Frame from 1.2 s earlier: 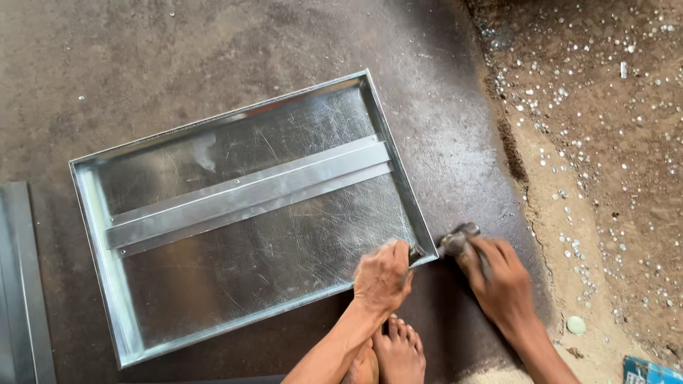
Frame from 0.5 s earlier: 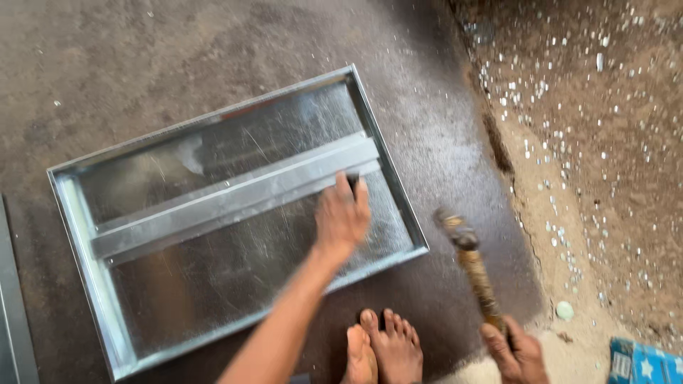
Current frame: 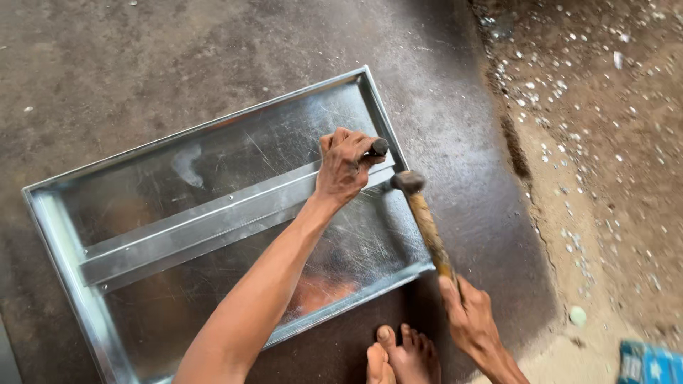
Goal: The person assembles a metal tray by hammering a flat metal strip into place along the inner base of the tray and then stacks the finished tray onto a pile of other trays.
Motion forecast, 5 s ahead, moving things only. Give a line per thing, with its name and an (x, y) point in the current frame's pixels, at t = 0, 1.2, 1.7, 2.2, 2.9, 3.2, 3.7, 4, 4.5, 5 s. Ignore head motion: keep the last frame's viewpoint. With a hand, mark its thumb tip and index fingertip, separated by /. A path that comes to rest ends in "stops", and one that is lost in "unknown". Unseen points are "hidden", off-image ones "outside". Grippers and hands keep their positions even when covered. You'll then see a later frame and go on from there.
wooden-handled hammer: (424, 222) (484, 293) (477, 314) (477, 314) (481, 287) (392, 236) (309, 241) (305, 243) (503, 297) (316, 239)
steel punch: (375, 150) (334, 150) (252, 305) (218, 329) (286, 299) (293, 301) (289, 300) (276, 285) (270, 192) (273, 204)
metal tray with center strip: (233, 226) (233, 226) (233, 226) (241, 263) (244, 231) (237, 232) stops
left hand: (383, 157)/(383, 143) (347, 155)/(338, 140) (254, 310)/(251, 297) (276, 349)/(231, 351) (313, 311)/(283, 313) (319, 309)/(291, 309) (315, 316)/(287, 306) (298, 296)/(285, 298) (275, 200)/(269, 176) (278, 204)/(275, 184)
right hand: (447, 283)/(447, 290) (374, 339)/(377, 313) (490, 210)/(495, 202) (342, 268)/(336, 258) (499, 324)/(514, 313) (423, 296)/(418, 293) (359, 273)/(381, 291) (359, 279)/(379, 291) (419, 288)/(421, 287) (370, 271)/(383, 284)

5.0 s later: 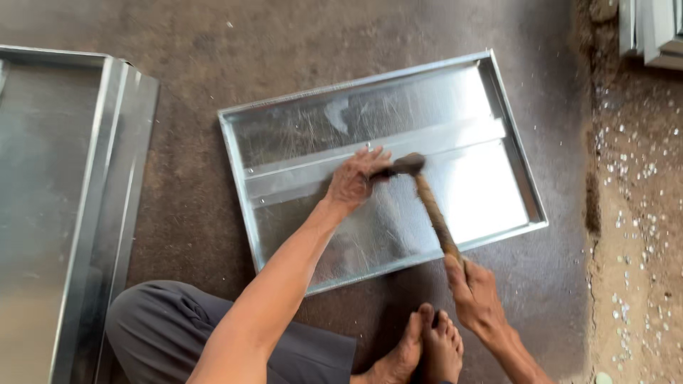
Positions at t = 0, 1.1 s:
wooden-handled hammer: (431, 208) (470, 261)
steel punch: (384, 173) (348, 121)
left hand: (387, 175)/(395, 157) (353, 123)/(343, 109)
right hand: (462, 256)/(459, 277) (466, 313)/(463, 330)

